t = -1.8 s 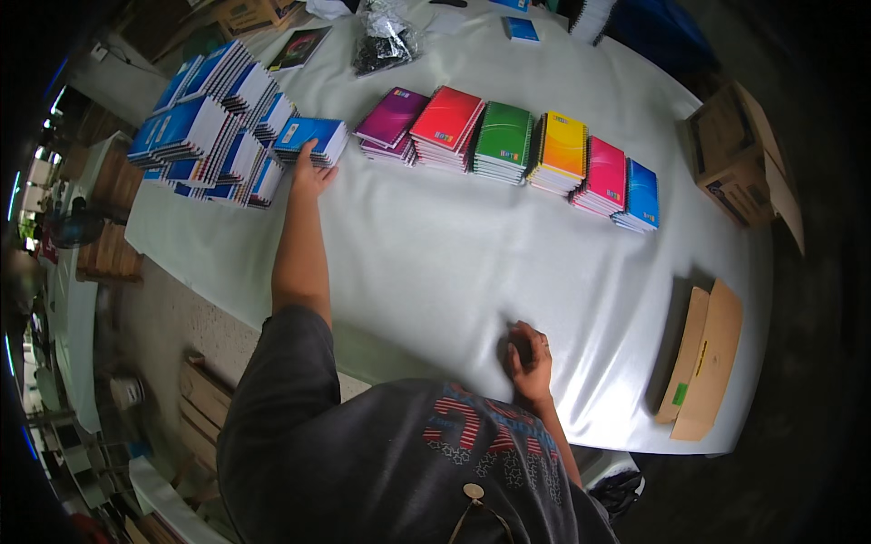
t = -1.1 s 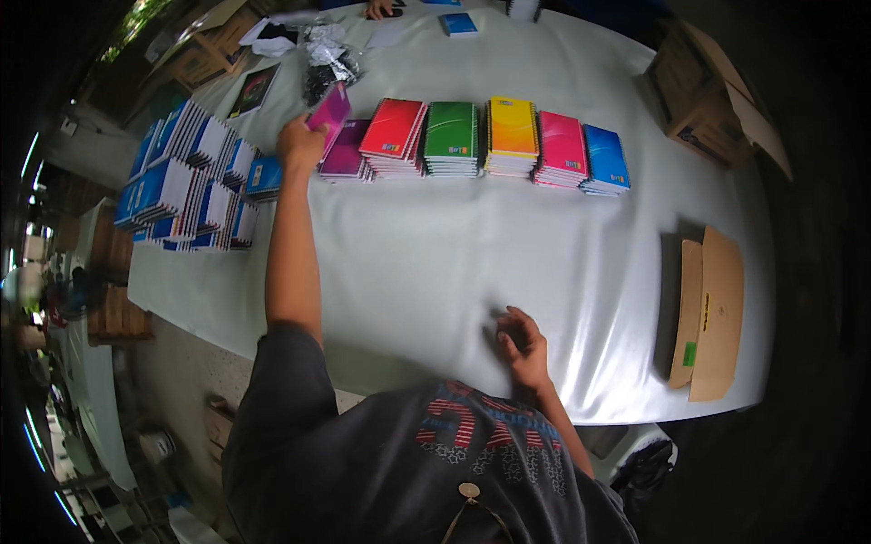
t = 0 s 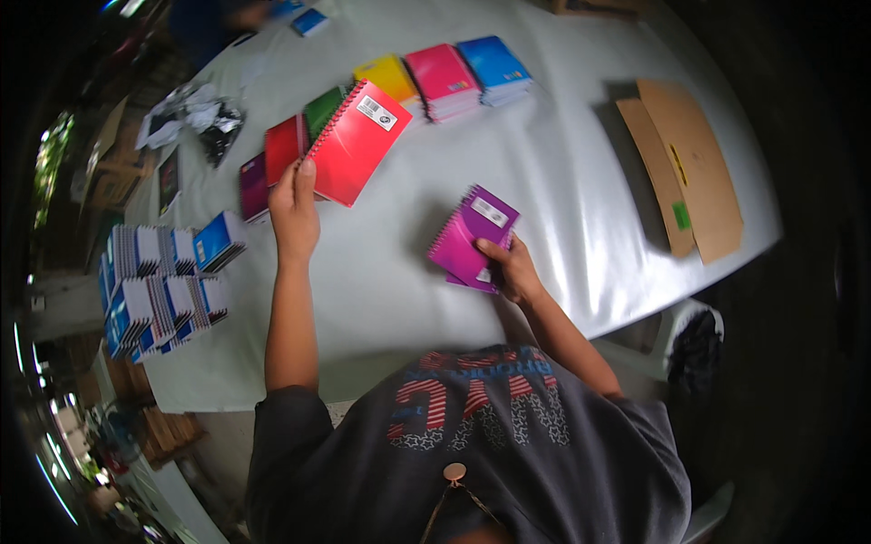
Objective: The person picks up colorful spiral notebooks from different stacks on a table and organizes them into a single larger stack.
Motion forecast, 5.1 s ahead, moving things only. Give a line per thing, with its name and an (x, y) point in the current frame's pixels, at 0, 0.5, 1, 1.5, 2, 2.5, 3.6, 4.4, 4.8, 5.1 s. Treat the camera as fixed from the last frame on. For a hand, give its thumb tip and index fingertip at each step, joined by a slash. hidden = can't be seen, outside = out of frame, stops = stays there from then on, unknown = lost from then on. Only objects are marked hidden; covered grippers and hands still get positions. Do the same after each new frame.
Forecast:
bundle of assorted spiral notebooks: (474, 238) (474, 259) (479, 256) (499, 225) (496, 229) (486, 248) (487, 244) (477, 236) (471, 237) (479, 244)
red spiral notebooks: (357, 141) (480, 262) (480, 258) (500, 224) (513, 197) hidden hidden hidden hidden hidden
green spiral notebook: (324, 107) (324, 107) (324, 107) (332, 114) (505, 220) (499, 250) (519, 214) (504, 264) (504, 261) (514, 216)
yellow spiral notebook: (385, 76) (385, 76) (385, 76) (385, 76) (385, 76) (385, 76) (487, 249) (464, 233) (461, 234) (443, 265)
yellow spiral notebook: hidden hidden hidden hidden hidden hidden (388, 85) (382, 87) (407, 83) (492, 244)
left hand: (309, 163)/(317, 156) (460, 263)/(431, 210) (480, 275)/(481, 259) (336, 141)/(325, 122) (474, 249)/(486, 248) (461, 154)/(472, 131) (411, 125)/(400, 101) (378, 114)/(373, 95) (371, 104)/(372, 95) (468, 206)/(484, 190)
right hand: (482, 238)/(480, 226) (475, 271)/(473, 248) (485, 267)/(490, 228) (512, 234)/(501, 220) (524, 224)/(494, 218) (505, 242)/(479, 235) (506, 238)/(480, 230) (500, 235)/(481, 222) (500, 229)/(476, 219) (519, 225)/(482, 224)

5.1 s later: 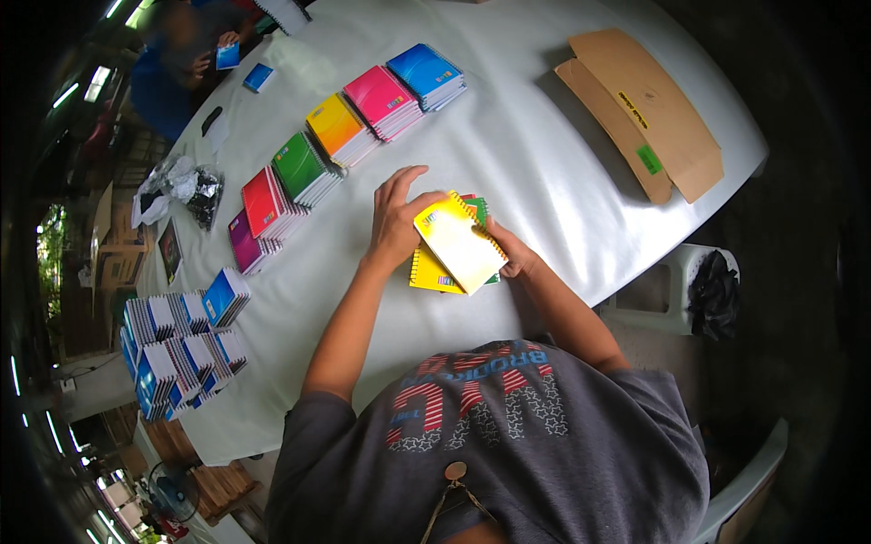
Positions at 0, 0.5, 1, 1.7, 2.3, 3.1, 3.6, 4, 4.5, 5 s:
bundle of assorted spiral notebooks: (456, 245) (443, 256) (460, 284) (478, 237) (472, 209) (470, 212) (450, 247) (448, 238) stops
yellow spiral notebook: (460, 242) (436, 278) (453, 261) (475, 240) (472, 208) hidden hidden hidden hidden hidden
pink spiral notebook: (378, 94) (378, 94) (378, 94) (378, 94) (366, 93) (470, 211) hidden hidden hidden hidden
left hand: (430, 211)/(440, 193) (449, 280)/(438, 251) (474, 306)/(436, 264) (467, 233)/(449, 221) (381, 113)/(373, 98) (432, 206)/(431, 187) (463, 270)/(427, 226) (462, 259)/(451, 234) (462, 262)/(447, 234) (465, 261)/(443, 231)
right hand: (483, 217)/(452, 225) (458, 274)/(456, 218) (476, 306)/(472, 254) (481, 250)/(475, 221) (488, 204)/(468, 203) (484, 225)/(465, 205) (452, 278)/(457, 219) (453, 275)/(459, 213) (451, 270)/(459, 220) (451, 267)/(461, 221)

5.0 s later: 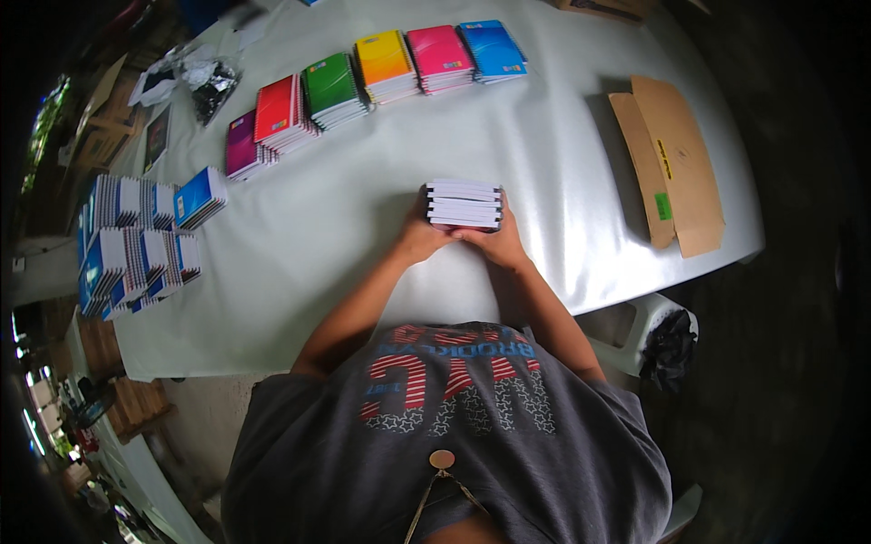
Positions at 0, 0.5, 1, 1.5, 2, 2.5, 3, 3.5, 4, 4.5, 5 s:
bundle of assorted spiral notebooks: (463, 205) (465, 205) (464, 206) (463, 206) (458, 202) (455, 199) (497, 218) (502, 208) (504, 207) (495, 211) (497, 206)
pink spiral notebook: hidden hidden hidden hidden (443, 225) (344, 118) (452, 66) (442, 123) stops
pair of blue spiral notebooks: (491, 48) (491, 48) (491, 48) (491, 48) (491, 48) (491, 48) (491, 48) (489, 37) (529, 50) (491, 180) (506, 194)
left hand: (464, 233)/(452, 197) (464, 234)/(451, 195) (464, 235)/(449, 195) (470, 223)/(441, 188) (437, 228)/(430, 215) (336, 127)/(329, 122) (484, 66)/(467, 26) (494, 56)/(492, 53) (506, 23)/(503, 23) (491, 135)/(483, 127) (504, 160)/(493, 143)

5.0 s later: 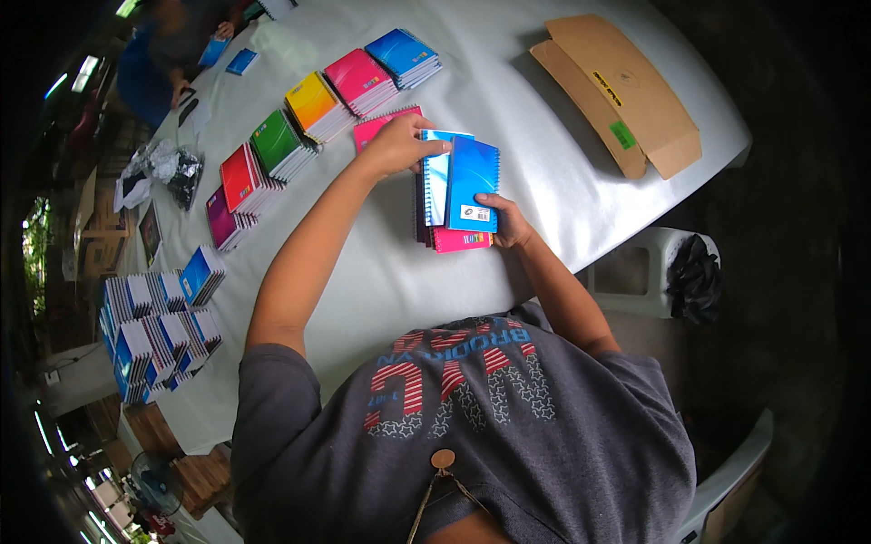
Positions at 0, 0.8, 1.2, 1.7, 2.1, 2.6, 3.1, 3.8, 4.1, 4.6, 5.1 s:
bundle of assorted spiral notebooks: (457, 197) (442, 211) (429, 229) (449, 236) (451, 250) (379, 266) (189, 294) (181, 280) stops
pair of blue spiral notebooks: (463, 182) (450, 234) hidden hidden hidden (390, 266) (184, 293) (175, 282) stops
left hand: (445, 152)/(433, 140) (436, 238)/(404, 173) (437, 255)/(410, 203) (461, 263)/(441, 226) (459, 273)/(436, 237) (407, 298)/(382, 255) (211, 300)/(226, 293) (193, 283)/(206, 279) (197, 281)/(213, 276) (318, 250)/(312, 247) (398, 231)/(386, 223)
right hand: (476, 195)/(456, 195) (451, 250)/(453, 192) (439, 265)/(456, 197) (456, 271)/(463, 212) (473, 274)/(467, 239) (407, 262)/(400, 226) (405, 278)/(406, 237) (413, 276)/(410, 249) (413, 275)/(412, 248) (409, 284)/(405, 256) (440, 267)/(427, 253)

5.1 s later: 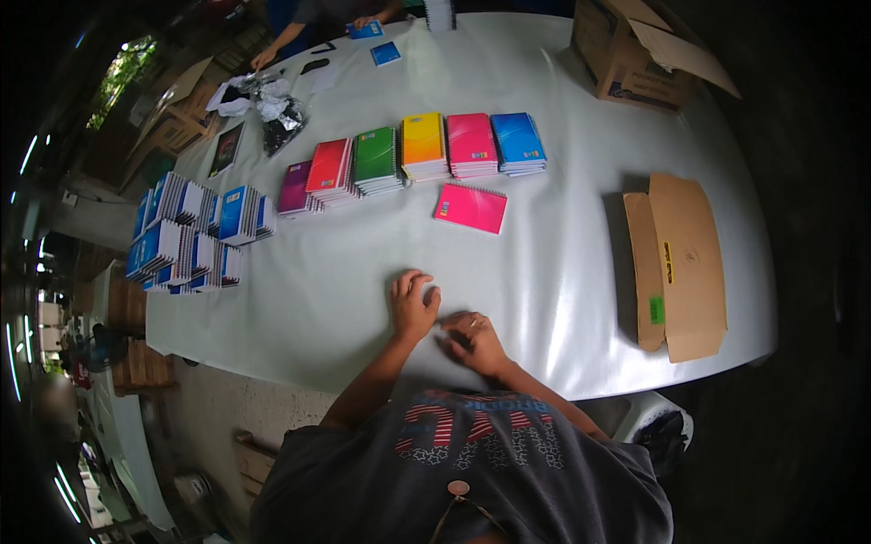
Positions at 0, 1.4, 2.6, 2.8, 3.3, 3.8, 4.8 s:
pink spiral notebook: (471, 208) (471, 208) (476, 206) (467, 231) (463, 285) (474, 276) (474, 279)
blue spiral notebook: (519, 139) (516, 128) (487, 302) (497, 299) (465, 322) (470, 316) (464, 313)
pink spiral notebook: (471, 139) (471, 139) (471, 139) (471, 139) (471, 139) (470, 133) (457, 224)
left hand: (435, 291)/(429, 279) (441, 289)/(435, 281) (482, 235)/(475, 185) (477, 252)/(457, 206) (457, 272)/(445, 262) (485, 162)/(481, 140) (448, 247)/(460, 238)
right hand: (452, 340)/(447, 323) (544, 137)/(546, 134) (504, 312)/(503, 296) (507, 293)/(510, 276) (479, 279)/(478, 264) (487, 281)/(484, 261) (493, 270)/(478, 262)

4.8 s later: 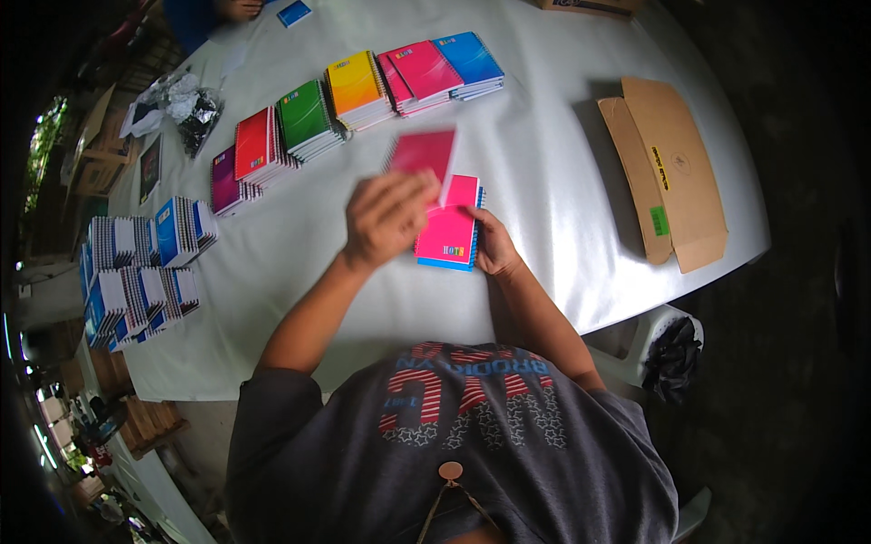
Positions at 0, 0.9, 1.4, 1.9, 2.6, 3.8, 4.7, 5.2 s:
pink spiral notebook: (450, 223) (421, 233) hidden hidden hidden hidden hidden hidden
blue spiral notebook: (448, 264) (438, 269) (453, 284) (451, 279) (450, 284) (441, 280) (446, 285) (427, 287)
pink spiral notebook: (421, 163) (450, 214) (465, 210) (464, 209) (457, 209) hidden hidden hidden
yellow spiral notebook: (354, 83) (364, 79) (435, 227) (432, 226) (423, 231) (405, 241) (401, 258) (404, 253)
yellow spiral notebook: hidden hidden (362, 83) (362, 83) (357, 85) (448, 223) (459, 194) (450, 188)
green spiral notebook: (303, 113) (303, 113) (303, 113) (303, 113) (303, 113) (334, 114) (436, 237) hidden
green spiral notebook: hidden hidden hidden hidden hidden (303, 99) (299, 105) (448, 240)
left hand: (414, 194)/(428, 179) (354, 104)/(347, 92) (399, 159)/(402, 139) (350, 101)/(347, 91) (370, 107)/(358, 89) (311, 142)/(308, 137) (287, 132)/(284, 123) (286, 164)/(273, 135)
right hand: (469, 208)/(449, 202) (460, 209)/(440, 208) (454, 226)/(434, 216) (453, 223)/(432, 207) (455, 212)/(432, 217) (463, 209)/(434, 216) (458, 209)/(432, 216) (462, 218)/(434, 220)

